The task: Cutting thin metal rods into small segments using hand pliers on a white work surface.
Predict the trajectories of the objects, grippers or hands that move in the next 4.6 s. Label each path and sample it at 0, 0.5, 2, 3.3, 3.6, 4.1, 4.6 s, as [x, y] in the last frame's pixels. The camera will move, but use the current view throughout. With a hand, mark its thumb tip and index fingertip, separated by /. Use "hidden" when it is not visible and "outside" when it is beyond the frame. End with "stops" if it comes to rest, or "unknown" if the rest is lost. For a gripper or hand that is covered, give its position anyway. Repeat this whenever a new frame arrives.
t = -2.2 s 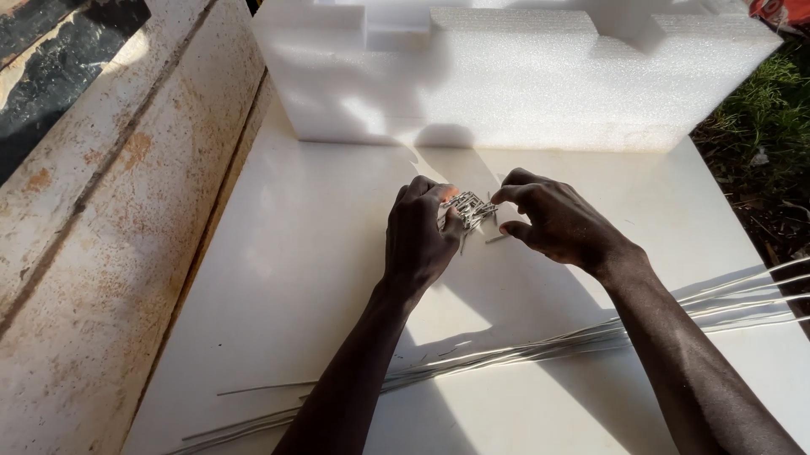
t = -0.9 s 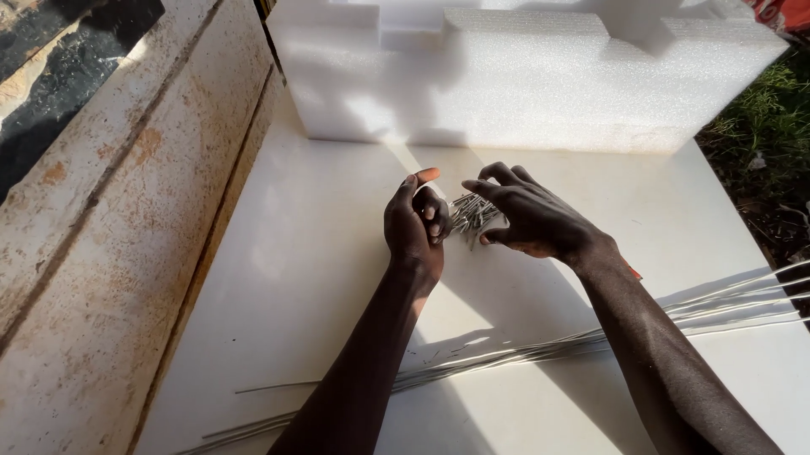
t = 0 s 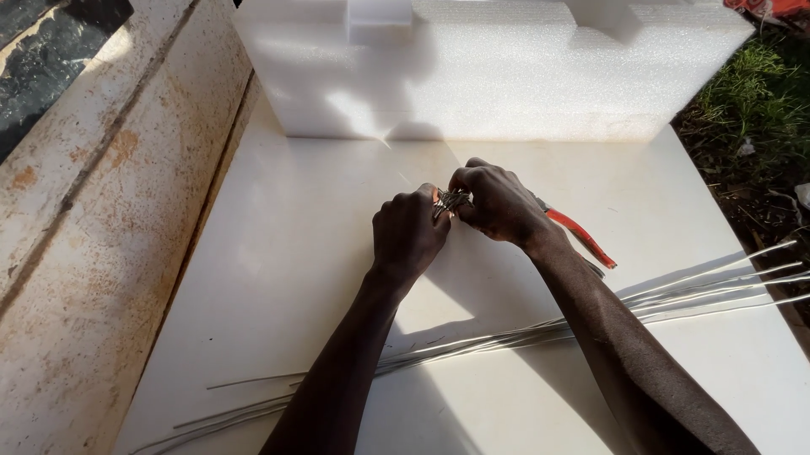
bunch of short metal rod segments: [448, 202] [450, 202] [451, 193] [427, 215] [454, 204] [528, 40] outside
left hand: [447, 214]/[432, 210] [443, 212]/[434, 213] [452, 198]/[445, 184] [364, 162]/[406, 149] [365, 162]/[404, 152] [370, 160]/[413, 155] [375, 166]/[417, 158]
right hand: [462, 210]/[452, 199] [456, 212]/[451, 200] [456, 162]/[431, 181] [402, 204]/[405, 208] [445, 167]/[436, 181] outside/[503, 7] outside

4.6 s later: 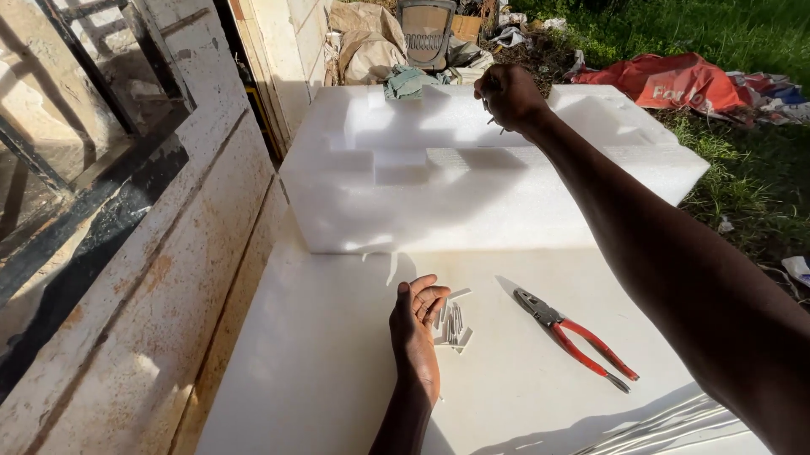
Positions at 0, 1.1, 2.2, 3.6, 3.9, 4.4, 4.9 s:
bunch of short metal rod segments: [453, 322] [453, 322] [453, 323] [463, 321] [467, 326] [472, 328] [499, 308]
left hand: [400, 290]/[436, 278] [384, 290]/[415, 280] [441, 334]/[442, 304] [458, 322]/[460, 308] [461, 315]/[465, 308] [433, 298]/[449, 290] [463, 323]/[447, 320]
right hand: [486, 86]/[478, 99] [467, 312]/[464, 294] [473, 332]/[464, 302] [459, 333]/[450, 314] [456, 329]/[451, 312] [463, 315]/[458, 313] [496, 280]/[479, 293]

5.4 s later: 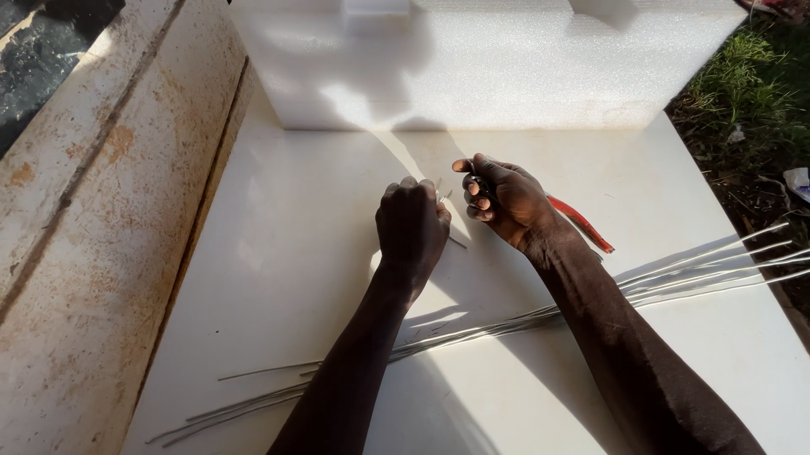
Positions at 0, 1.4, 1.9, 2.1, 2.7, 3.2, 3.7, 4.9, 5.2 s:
bunch of short metal rod segments: [482, 188] [485, 183] [488, 189] [488, 192] [485, 190] [449, 191] [479, 192] [490, 182] [492, 184]
left hand: [436, 207]/[426, 208] [427, 179]/[428, 169] [421, 200]/[416, 202] [420, 200]/[416, 196] [418, 202]/[414, 198] [412, 177]/[409, 182] [385, 164]/[389, 160] [445, 223]/[454, 218] [451, 241]/[466, 240]
right hand: [476, 153]/[459, 167] [481, 153]/[468, 167] [484, 147]/[471, 172] [485, 151]/[470, 173] [470, 143]/[473, 185] [455, 196]/[452, 190] [463, 161]/[460, 171] [497, 149]/[477, 164] [488, 146]/[475, 174]

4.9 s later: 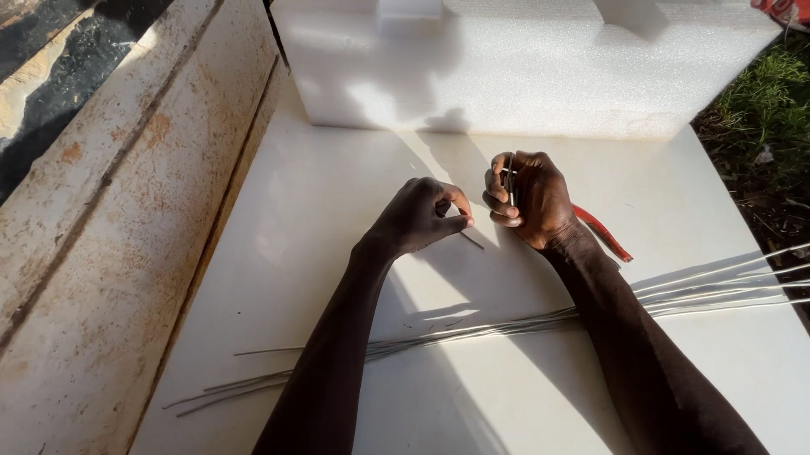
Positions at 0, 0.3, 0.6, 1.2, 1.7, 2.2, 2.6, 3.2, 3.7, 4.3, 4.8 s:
bunch of short metal rod segments: [509, 185] [511, 187] [511, 186] [505, 193] [442, 196] [468, 197] [491, 198] [574, 46] outside hidden hidden
short metal rod segment: [472, 240] [474, 241] [478, 195] hidden hidden hidden hidden hidden hidden hidden hidden
left hand: [462, 223]/[472, 219] [467, 241]/[482, 241] [467, 199]/[475, 198] [441, 166]/[457, 170] [425, 172]/[445, 158] [461, 160]/[473, 159] [450, 156]/[465, 148] [466, 161]/[474, 157] [468, 165]/[481, 161] [473, 170]/[484, 164] [485, 182]/[490, 171]
right hand: [518, 153]/[497, 167] [509, 149]/[495, 176] [507, 147]/[493, 173] [500, 160]/[493, 171] [438, 182]/[435, 180] [454, 201]/[460, 208] [485, 172]/[479, 181] [562, 29]/[537, 47] outside outside [508, 80]/[509, 15]

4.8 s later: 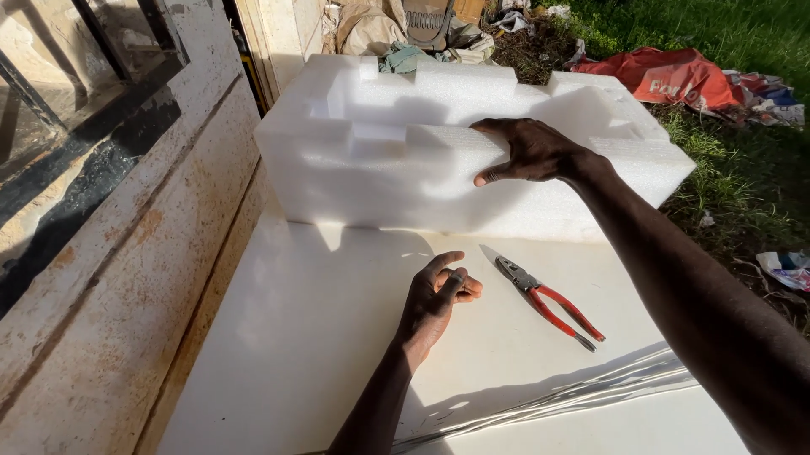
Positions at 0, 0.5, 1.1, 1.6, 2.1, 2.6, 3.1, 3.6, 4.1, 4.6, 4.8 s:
red-handled pliers: [543, 297] [543, 297] [543, 297] [551, 292] [626, 273] [653, 262] [615, 296] [593, 311] [597, 314] [567, 329] [559, 329]
white foam packing box: [468, 149] [463, 158] [480, 178] stops
long thin metal rod: hidden hidden hidden [508, 382] [452, 382] [398, 345] [378, 409] [327, 439] outside [367, 437] [356, 413]
left hand: [461, 269]/[465, 256] [461, 275]/[463, 259] [482, 303]/[486, 306] [548, 386]/[538, 379] [530, 359]/[525, 360] [479, 306]/[490, 299] [421, 391]/[423, 403] [356, 433]/[339, 454] [425, 442]/[428, 438] [493, 325]/[515, 294] [484, 318]/[506, 294]
right hand: [475, 182]/[471, 130] [482, 195]/[474, 143] [510, 300]/[527, 267] [542, 299]/[546, 285] [605, 273]/[608, 257] [637, 266]/[640, 255] [601, 276]/[586, 274] [555, 289]/[563, 289] [557, 293]/[574, 284] [523, 306]/[527, 297] [521, 309]/[523, 298]

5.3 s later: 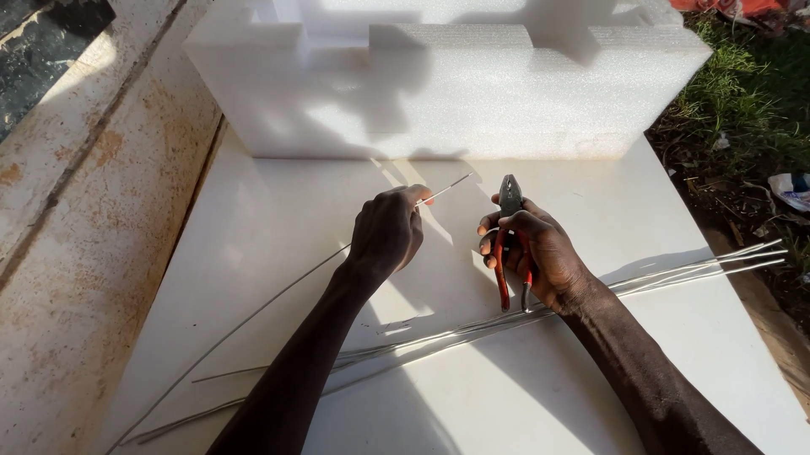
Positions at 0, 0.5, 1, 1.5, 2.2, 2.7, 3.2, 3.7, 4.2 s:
red-handled pliers: [511, 230] [503, 230] [515, 198] [489, 224] [480, 229] [447, 211] stops
long thin metal rod: [299, 281] [285, 277] [271, 272] [259, 268] [257, 272] [253, 277] stops
left hand: [411, 212]/[430, 205] [407, 219]/[413, 227] [409, 201]/[427, 196] [412, 204]/[413, 206] [414, 194]/[423, 193] [417, 199]/[423, 199] [409, 195]/[417, 196] stops
right hand: [503, 222]/[493, 203] [509, 236]/[486, 195] [512, 208]/[499, 178] [487, 243]/[496, 254] [472, 241]/[483, 268] [440, 219]/[466, 255] [433, 221]/[454, 243] [438, 230]/[445, 238] [441, 224]/[452, 236]

